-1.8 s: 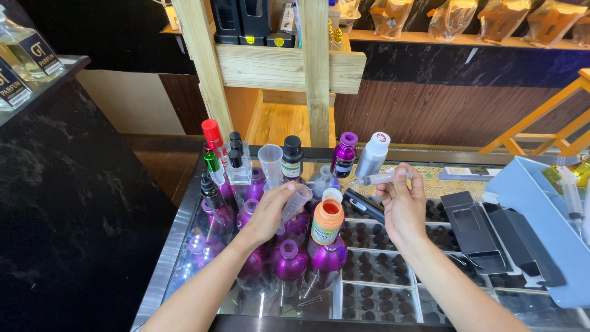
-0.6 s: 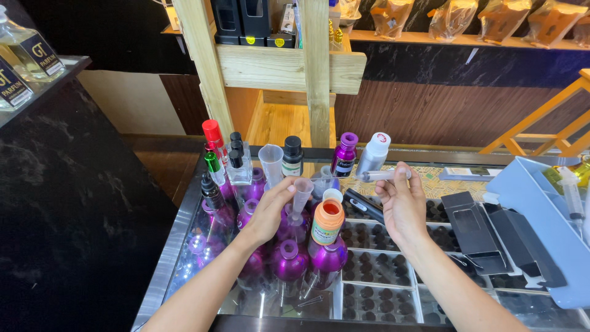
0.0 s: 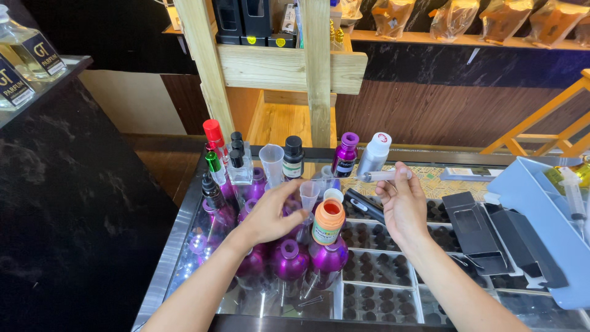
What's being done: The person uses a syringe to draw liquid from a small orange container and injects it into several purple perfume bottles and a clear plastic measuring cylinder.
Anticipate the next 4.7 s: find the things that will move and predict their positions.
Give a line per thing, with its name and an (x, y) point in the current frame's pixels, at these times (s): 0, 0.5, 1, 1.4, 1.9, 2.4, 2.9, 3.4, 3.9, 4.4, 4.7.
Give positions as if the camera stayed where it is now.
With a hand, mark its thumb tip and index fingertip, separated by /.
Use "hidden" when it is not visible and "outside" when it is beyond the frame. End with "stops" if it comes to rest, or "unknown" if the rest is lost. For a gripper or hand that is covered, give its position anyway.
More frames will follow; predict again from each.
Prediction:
clear plastic syringe: (383, 176) (383, 176) (386, 174) (391, 180) (390, 185) (377, 191) (370, 194) (364, 199) (367, 196) (363, 201) (365, 204)
small clear measuring cylinder: (308, 198) (302, 184) stops
small orange bottle: (328, 223) (328, 223) (328, 221) (309, 230) (309, 237) (311, 237) stops
left hand: (309, 214)/(314, 188) (301, 206)/(292, 205) (331, 230)/(337, 198) (318, 217)/(329, 219) (318, 220)/(332, 230) (322, 219)/(332, 233) (326, 219)/(332, 236) stops
right hand: (403, 170)/(397, 164) (404, 169)/(398, 164) (408, 167)/(399, 165) (414, 166)/(400, 161) (413, 173)/(398, 169) (402, 173)/(390, 168) (396, 174)/(382, 169) (393, 175)/(381, 174) (392, 173)/(381, 168) (401, 174)/(387, 173) (411, 175)/(393, 174)

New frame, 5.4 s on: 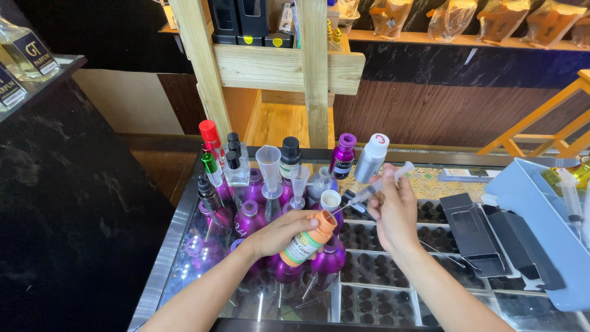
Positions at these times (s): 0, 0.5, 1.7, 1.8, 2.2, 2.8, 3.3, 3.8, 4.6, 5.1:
clear plastic syringe: (374, 188) (389, 182) (388, 180) (387, 179) (385, 178) (380, 177) (376, 179) stops
small clear measuring cylinder: (299, 184) (299, 184) (300, 184) (300, 186) (296, 202) stops
small orange bottle: (308, 239) (323, 227) stops
left hand: (318, 223)/(331, 231) (324, 229)/(335, 207) (302, 191)/(293, 172) (304, 193)/(298, 176) (296, 198)/(307, 199) (297, 189)/(310, 201) (293, 185)/(310, 198) (295, 188)/(309, 195) (295, 184)/(308, 209) (293, 185)/(312, 194)
right hand: (389, 170)/(385, 168) (404, 171)/(399, 171) (403, 173)/(397, 177) (405, 174)/(398, 176) (404, 172)/(395, 172) (391, 173)/(390, 168) (390, 174)/(409, 164) (394, 176)/(406, 169) stops

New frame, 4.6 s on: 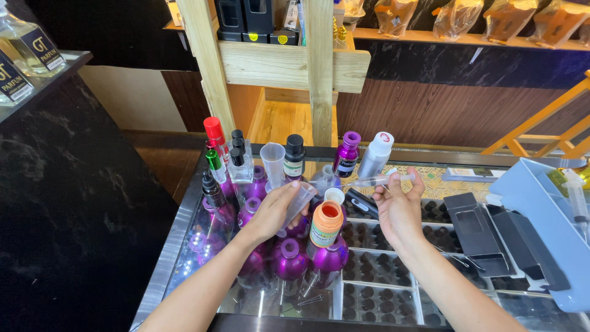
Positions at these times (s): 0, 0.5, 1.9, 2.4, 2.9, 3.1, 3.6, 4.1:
left hand: (299, 182)/(312, 207) (297, 183)/(316, 193) (295, 183)/(313, 184) stops

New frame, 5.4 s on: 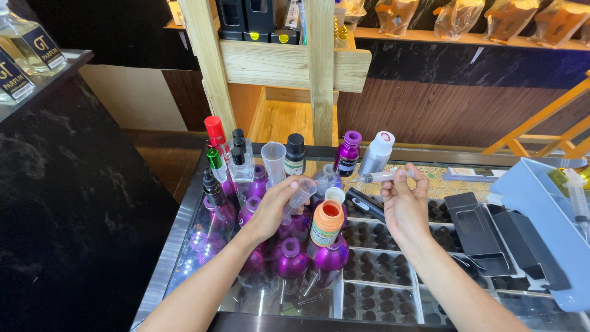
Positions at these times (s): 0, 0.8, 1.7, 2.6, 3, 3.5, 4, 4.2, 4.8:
small clear measuring cylinder: (299, 198) (303, 195) (304, 193) (305, 192) (305, 191) (302, 181) stops
small orange bottle: (327, 224) (327, 224) (327, 224) (327, 224) (327, 224) (327, 224) (328, 224) (327, 224) (304, 221)
left hand: (296, 182)/(314, 183) (292, 184)/(315, 178) (307, 195)/(314, 190) (305, 193)/(315, 177) (305, 212)/(301, 193) (300, 204)/(293, 204) (330, 229)/(337, 201) (329, 229)/(339, 203) (312, 209)/(320, 215)

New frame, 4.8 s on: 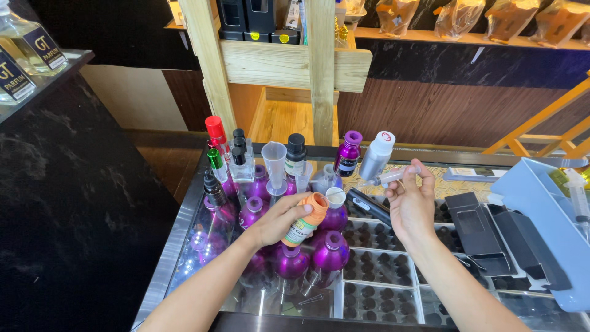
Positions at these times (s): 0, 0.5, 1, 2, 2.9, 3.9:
clear plastic syringe: (392, 176) (395, 176) (363, 204) hidden hidden hidden
small orange bottle: (305, 220) (306, 220) (321, 220) stops
left hand: (313, 208)/(321, 215) (314, 209)/(322, 215) (325, 222)/(333, 200) (327, 217)/(338, 199) (331, 206)/(345, 197) (327, 194)/(339, 197)
right hand: (413, 168)/(415, 164) (416, 168)/(416, 162) (350, 207)/(346, 187) (342, 206)/(344, 200) (330, 209)/(328, 191) (335, 199)/(329, 186)

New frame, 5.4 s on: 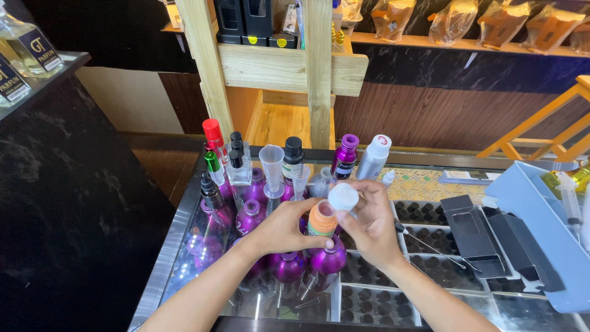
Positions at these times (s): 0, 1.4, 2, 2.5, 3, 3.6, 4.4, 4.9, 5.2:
small clear measuring cylinder: (300, 183) (300, 183) (300, 183) (300, 183) (300, 183) (300, 183) (327, 195) (339, 187) (357, 176)
small orange bottle: (322, 221) (319, 226) (322, 227) (330, 179) (319, 165) stops
white screw cap: (343, 197) (325, 210) (328, 213) (351, 194) (330, 166) (321, 144) stops
large clear measuring cylinder: (272, 169) (272, 169) (272, 169) (272, 169) (272, 169) (272, 169) (272, 169) (280, 172) (305, 195)
left hand: (333, 247)/(334, 206) (333, 246)/(329, 215) (332, 242)/(327, 217) (296, 221)/(287, 212) (296, 217)/(288, 209) (296, 217)/(290, 202) (287, 181)/(273, 167) (289, 178)/(267, 156) (314, 205)/(309, 174)
right hand: (337, 213)/(352, 185) (326, 224)/(320, 199) (314, 235)/(322, 193) (335, 198)/(348, 177) (325, 179)/(326, 149) (322, 167)/(318, 139) (321, 207)/(332, 184) (333, 199)/(348, 176) (357, 186)/(362, 166)

